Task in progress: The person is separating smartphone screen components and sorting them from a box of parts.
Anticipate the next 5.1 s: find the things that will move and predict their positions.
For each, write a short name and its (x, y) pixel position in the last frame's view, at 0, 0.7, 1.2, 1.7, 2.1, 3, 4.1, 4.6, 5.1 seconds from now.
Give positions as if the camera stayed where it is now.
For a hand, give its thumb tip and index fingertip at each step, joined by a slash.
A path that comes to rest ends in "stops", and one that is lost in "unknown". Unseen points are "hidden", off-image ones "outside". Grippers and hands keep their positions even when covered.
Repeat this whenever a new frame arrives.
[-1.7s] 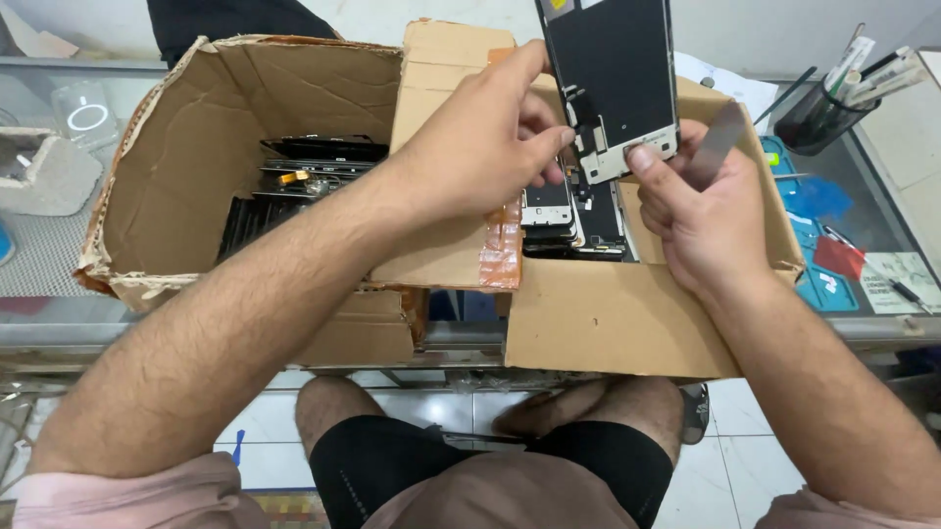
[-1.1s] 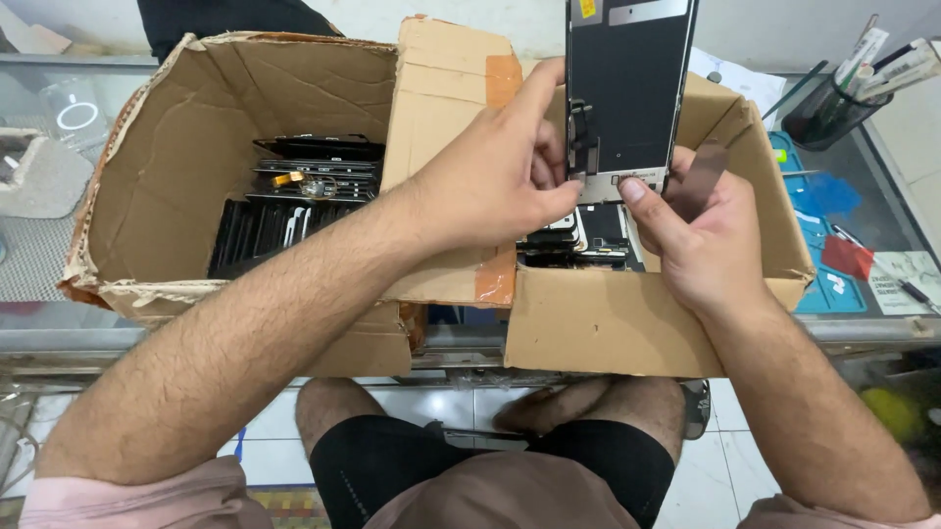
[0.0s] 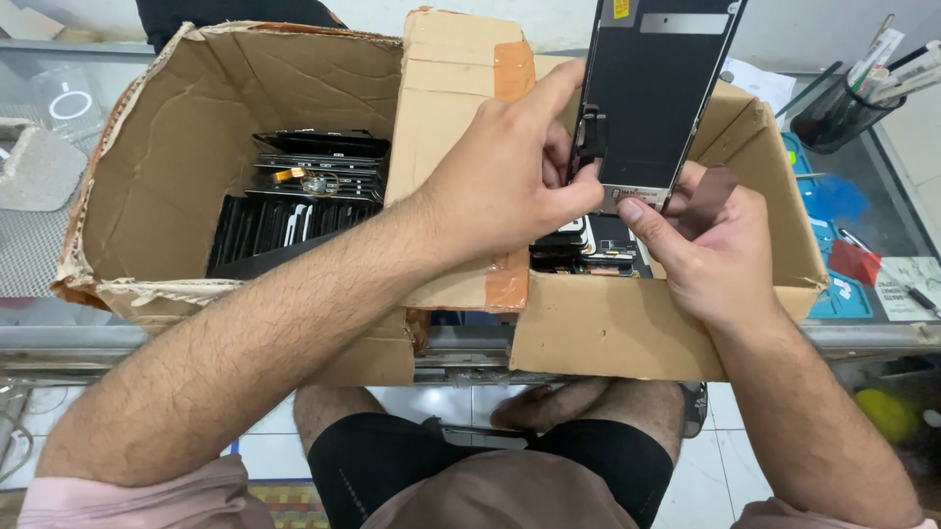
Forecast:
black phone screen with metal bottom plate: (650, 96) (645, 103) (637, 104) (633, 190) (636, 204) (610, 220) stops
thin metal pry tool: (706, 200) (713, 185) (719, 180) (681, 178) (678, 189) (642, 307) hidden (650, 308) (651, 297)
plain silver-backed screen with orange flex cable: (272, 262) (272, 262) (272, 262) (272, 262) (272, 262) (272, 262) (283, 244) (325, 259) (302, 148)
left hand: (597, 175)/(612, 66) (601, 146)/(612, 73) (566, 129)/(580, 57) (323, 214)/(312, 223) (339, 211)/(319, 222) (281, 235)/(270, 251) (306, 271)/(301, 208) (312, 315)/(323, 224) (278, 9)/(330, 32)
right hand: (623, 203)/(619, 171) (679, 208)/(656, 204) (660, 189)/(653, 172) (678, 211)/(684, 215) (682, 224)/(698, 217) (626, 279)/(621, 282) unknown

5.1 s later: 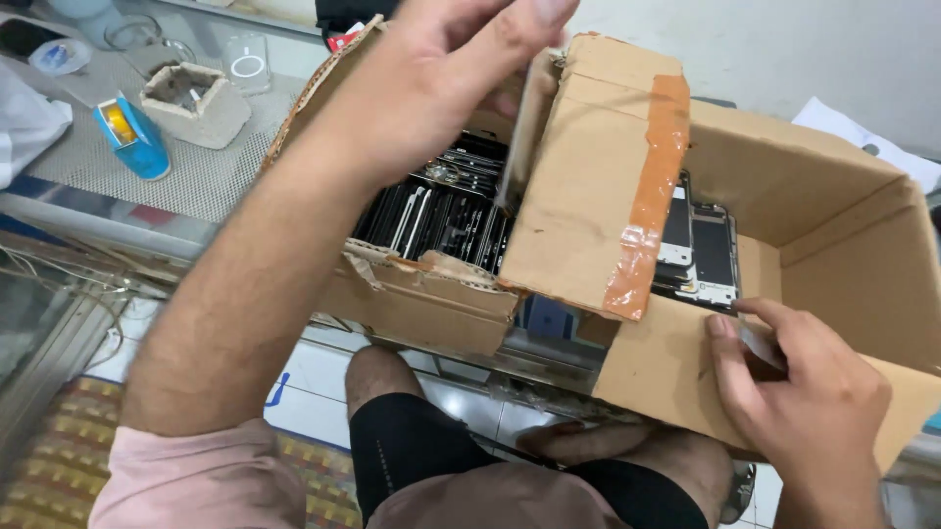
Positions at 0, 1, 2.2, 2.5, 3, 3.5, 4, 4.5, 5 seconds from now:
thin metal pry tool: (762, 345) (784, 308) (849, 231) (873, 199) (830, 232) (759, 238) (796, 365) (797, 389) (806, 387)
plain silver-backed screen with orange flex cable: (526, 132) (802, 120) (752, 137) (753, 168) (758, 254) (718, 266) stops
left hand: (555, 18)/(566, 42) (787, 137)/(801, 92) (719, 211)/(763, 136) (726, 193)/(731, 98) (444, 187)/(415, 210) (455, 198)/(420, 220) (461, 222)/(440, 224) (458, 224)/(430, 211) (411, 186)/(396, 174)
right hand: (726, 318)/(738, 308) (735, 259)/(741, 260) (744, 229)/(772, 196) (782, 227)/(781, 229) (789, 276)/(803, 285) (740, 272)/(779, 263) (776, 332)/(801, 328) (767, 339)/(790, 339) (761, 348)/(778, 341)

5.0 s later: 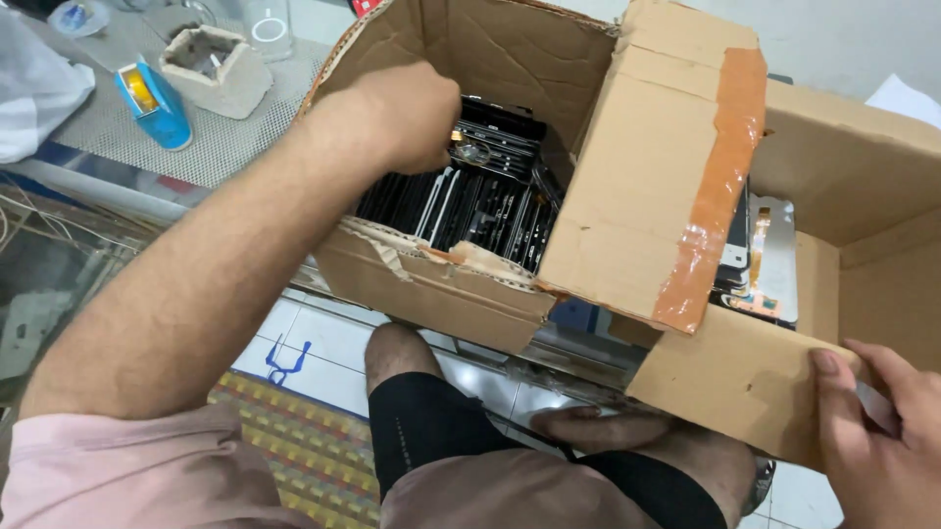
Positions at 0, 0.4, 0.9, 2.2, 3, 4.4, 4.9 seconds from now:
thin metal pry tool: (876, 407) (885, 413) (883, 412) (877, 404) outside hidden (876, 227)
HX-logo screen with orange flex cable: hidden hidden hidden (469, 110) (906, 276) (875, 105) (893, 108)
left hand: (445, 169)/(429, 155) (460, 222)/(448, 188) (445, 141)/(455, 151) (429, 58)/(427, 73) (810, 184)/(831, 195) (796, 188)/(880, 113) (809, 176)/(871, 134)
right hand: (826, 360)/(846, 353) (835, 363)/(858, 355) (834, 360)/(851, 355) (843, 353)/(867, 348) outside outside/(930, 207) (878, 232)/(900, 224)

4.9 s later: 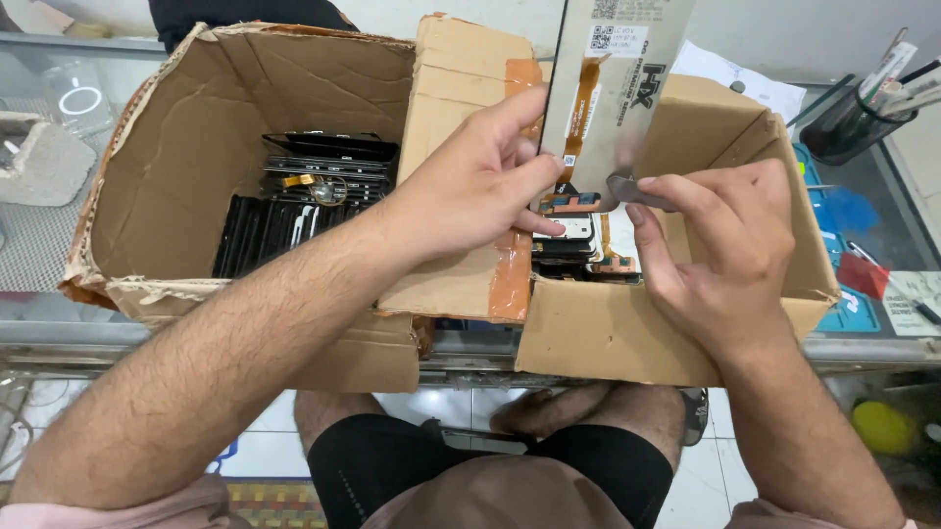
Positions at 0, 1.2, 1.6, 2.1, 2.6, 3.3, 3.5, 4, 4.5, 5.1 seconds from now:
thin metal pry tool: (638, 193) (638, 203) (640, 203) (657, 200) (671, 239) (692, 302) (668, 370) (747, 151) (796, 121) (670, 171)
HX-logo screen with orange flex cable: (607, 96) (605, 104) (606, 107) (613, 108) (652, 102) (659, 112) (613, 104) (603, 113) (675, 165) (625, 220)
left hand: (566, 164)/(603, 118) (565, 166)/(596, 111) (565, 166)/(599, 116) (568, 178)/(601, 121) (569, 191)/(615, 157) (572, 193)/(617, 155) (575, 170)/(608, 119) (573, 171)/(601, 113) (526, 182)/(514, 60) (345, 244)/(322, 240)
right hand: (642, 196)/(650, 187) (637, 207)/(645, 196) (632, 205)/(644, 195) (644, 204)/(666, 188) (602, 197)/(636, 126) (640, 186)/(628, 180) (601, 283)/(595, 260) (654, 154)/(658, 111) (716, 181)/(720, 181) (651, 223)/(662, 231)

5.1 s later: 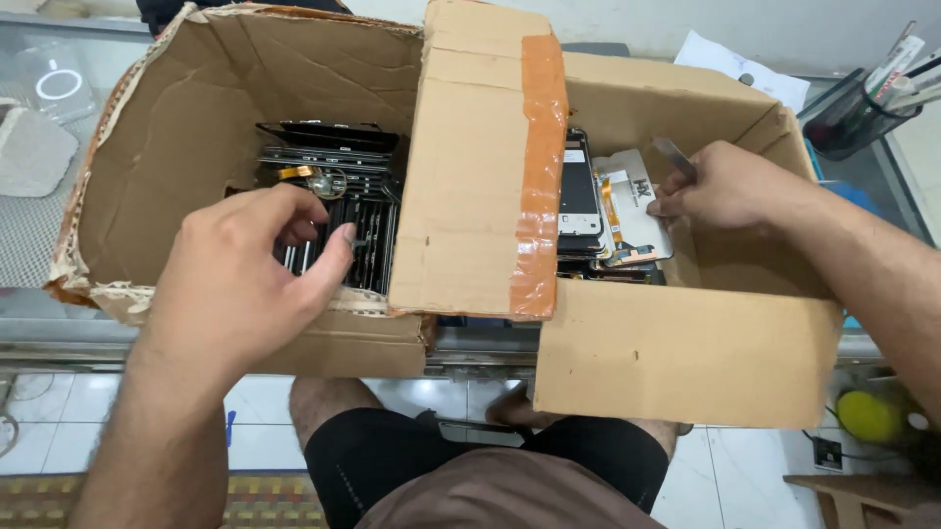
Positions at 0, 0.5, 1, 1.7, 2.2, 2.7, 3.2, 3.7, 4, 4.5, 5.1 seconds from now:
thin metal pry tool: (676, 159) (689, 262) (727, 356) (735, 353) (728, 350) (710, 312) (687, 265) (639, 192) (633, 259) (625, 360) (735, 133)
silver-backed screen with black flex cable: hidden hidden hidden hidden (256, 99) (435, 80) (571, 90) (593, 83) (601, 85) (571, 85) (575, 99)
left hand: (345, 230)/(321, 227) (306, 238)/(289, 264) (289, 136)/(297, 131) (288, 139)/(298, 149) (166, 111)/(169, 86) (382, 138)/(397, 108) (525, 179)/(533, 141) (528, 198)/(536, 154) (530, 197)/(544, 157) (518, 186)/(521, 153) (523, 191)/(531, 153)
right hand: (656, 212)/(667, 220) (655, 250)/(667, 228) (660, 319)/(679, 300) (665, 318)/(682, 296) (663, 312)/(684, 293) (666, 320)/(685, 292) (653, 240)/(653, 174) (565, 208)/(608, 15) (559, 202)/(581, 123) (588, 268)/(585, 258) (613, 154)/(615, 120)

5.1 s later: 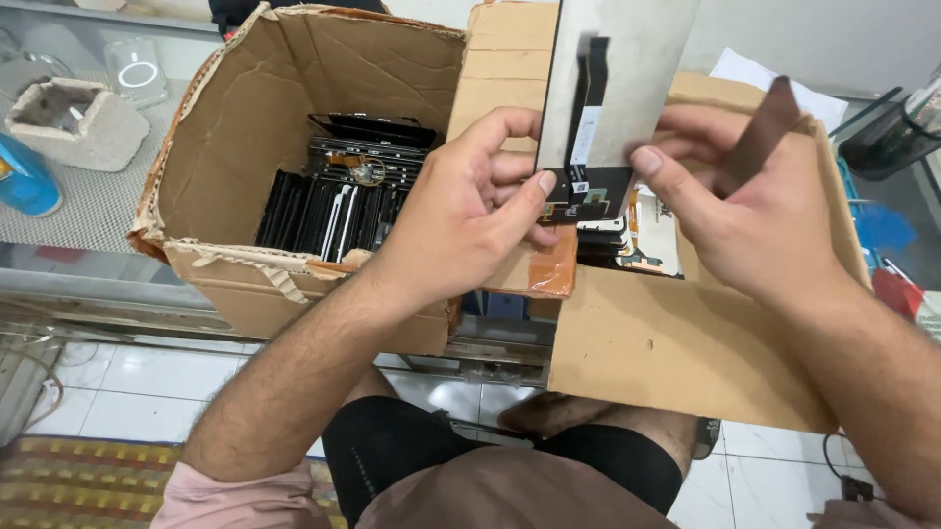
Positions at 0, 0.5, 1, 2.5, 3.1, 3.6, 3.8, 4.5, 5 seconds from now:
thin metal pry tool: (757, 137) (834, 143) (723, 177) (747, 339) (747, 339) (747, 339) (746, 336) stops
silver-backed screen with black flex cable: (607, 100) (713, 179) (662, 216) (651, 224) stops
left hand: (555, 180)/(564, 147) (407, 185)/(401, 159) (392, 207)/(377, 214) (305, 180)/(304, 172) (291, 189)/(293, 176) (290, 188)/(291, 177) (297, 181)/(291, 175) (278, 156)/(261, 149) (217, 140)/(229, 152)
right hand: (641, 152)/(645, 123) (746, 199)/(754, 209) (688, 232)/(691, 238) (705, 325)/(734, 297) stops

